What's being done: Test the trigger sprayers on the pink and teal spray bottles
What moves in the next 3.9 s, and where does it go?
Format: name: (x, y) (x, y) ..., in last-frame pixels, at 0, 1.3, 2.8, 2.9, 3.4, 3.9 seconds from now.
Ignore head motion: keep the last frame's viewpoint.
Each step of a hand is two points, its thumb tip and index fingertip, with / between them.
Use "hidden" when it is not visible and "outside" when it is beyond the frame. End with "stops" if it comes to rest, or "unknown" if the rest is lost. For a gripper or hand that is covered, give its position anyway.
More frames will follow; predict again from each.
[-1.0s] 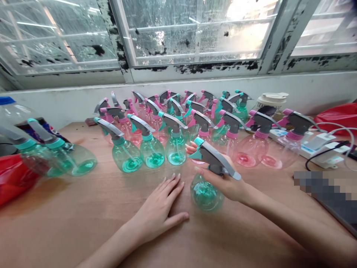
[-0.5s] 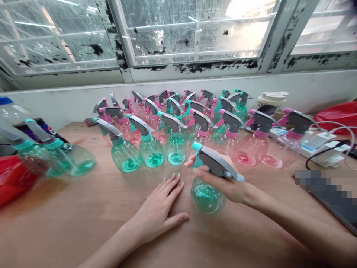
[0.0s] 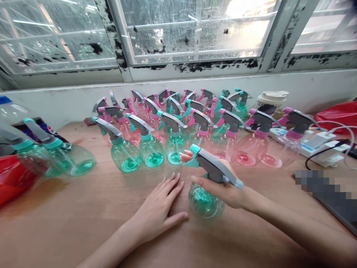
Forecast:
pale teal spray bottle: (206, 189) (208, 191) (82, 185) (87, 179) (97, 163) (97, 158)
left hand: (186, 216)/(184, 183) (187, 217)/(184, 184) (88, 198)/(74, 178) (92, 190)/(78, 171) (104, 170)/(86, 157) (103, 161)/(87, 153)
right hand: (193, 178)/(182, 156) (195, 183)/(190, 170) (99, 183)/(78, 204) (116, 171)/(84, 203) (113, 172)/(120, 172) (109, 157)/(126, 140)

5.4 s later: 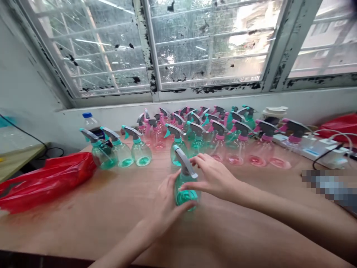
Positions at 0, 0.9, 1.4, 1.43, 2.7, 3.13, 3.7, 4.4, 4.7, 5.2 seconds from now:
teal spray bottle: (186, 185) (235, 169) (233, 163) stops
left hand: (194, 199)/(184, 174) (206, 180)/(203, 175) (204, 183)/(202, 175) stops
right hand: (180, 187)/(187, 169) (227, 164)/(213, 157) (222, 162)/(221, 164) (222, 162)/(221, 164) (222, 162)/(218, 158) (223, 160)/(224, 164) (223, 162)/(215, 153) (222, 163)/(216, 154) (223, 161)/(223, 162) (224, 163)/(217, 154)

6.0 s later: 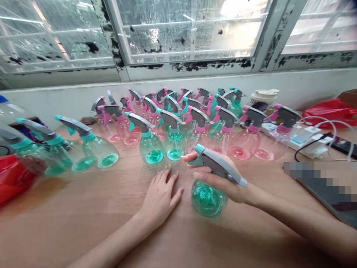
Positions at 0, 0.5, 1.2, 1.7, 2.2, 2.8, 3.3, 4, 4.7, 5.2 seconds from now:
teal spray bottle: (209, 188) (209, 187) (209, 188) (209, 188) (209, 188) (208, 187) (178, 192) (122, 187) (125, 155) (125, 151)
left hand: (180, 187)/(178, 178) (179, 187)/(177, 175) (180, 187)/(179, 179) (180, 187)/(178, 178) (180, 187)/(178, 176) (180, 187)/(180, 175) (171, 224)/(166, 185) (124, 204)/(111, 174) (117, 196)/(112, 178) (118, 197)/(115, 180)
right hand: (197, 176)/(188, 160) (195, 175)/(195, 171) (195, 175)/(191, 164) (195, 174)/(190, 164) (196, 173)/(199, 173) (195, 172)/(189, 162) (148, 184)/(155, 165) (89, 188)/(99, 176) (115, 143)/(121, 136) (116, 137)/(122, 132)

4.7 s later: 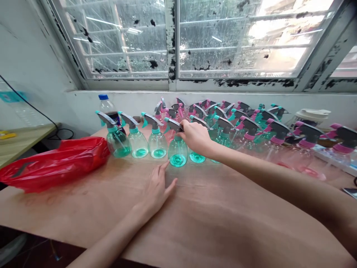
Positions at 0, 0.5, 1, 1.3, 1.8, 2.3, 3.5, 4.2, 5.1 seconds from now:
teal spray bottle: (197, 150) (197, 150) (197, 150) (197, 150) (203, 143) (206, 144) (283, 185) (271, 167) (273, 169)
left hand: (173, 178)/(171, 162) (174, 179)/(172, 165) (173, 179)/(173, 166) (176, 176)/(178, 163) (184, 170)/(184, 157) (184, 170)/(186, 159) (270, 210)/(264, 172) (234, 201)/(234, 175) (233, 197)/(233, 176)
right hand: (178, 134)/(182, 129) (179, 130)/(181, 127) (183, 128)/(184, 119) (198, 122)/(200, 116) (199, 127)/(202, 122) (200, 129)/(204, 125) (270, 168)/(259, 154) (252, 155)/(248, 149) (253, 156)/(249, 149)

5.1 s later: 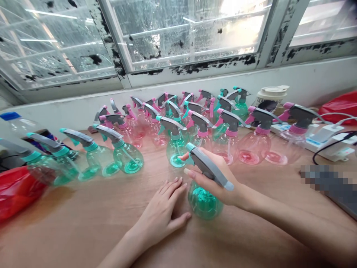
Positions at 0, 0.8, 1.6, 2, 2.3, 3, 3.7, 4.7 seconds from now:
left hand: (188, 214)/(189, 187) (187, 216)/(188, 189) (186, 217)/(187, 189) (183, 211)/(181, 185) (182, 207)/(180, 183) stops
right hand: (188, 174)/(185, 164) (188, 176)/(186, 166) (190, 177)/(187, 166) (190, 177)/(185, 166) (189, 177)/(184, 166) (192, 175)/(196, 179) (190, 175)/(187, 165) (190, 175)/(192, 175)

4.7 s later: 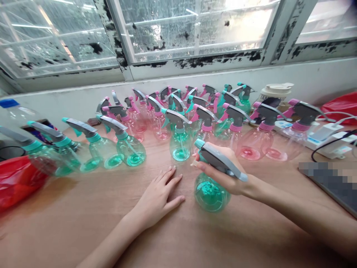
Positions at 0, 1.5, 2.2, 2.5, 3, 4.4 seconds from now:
teal spray bottle: (212, 183) (214, 185) (213, 186) (208, 187) (182, 178) (152, 144)
left hand: (183, 198)/(182, 178) (183, 197)/(182, 177) (183, 198)/(182, 176) (184, 201)/(182, 178) (165, 210)/(168, 191) (141, 222)/(145, 202)
right hand: (196, 166)/(198, 166) (198, 168)/(202, 170) (194, 178)/(193, 165) (200, 192)/(195, 159) (178, 190)/(187, 172) (172, 153)/(173, 145)

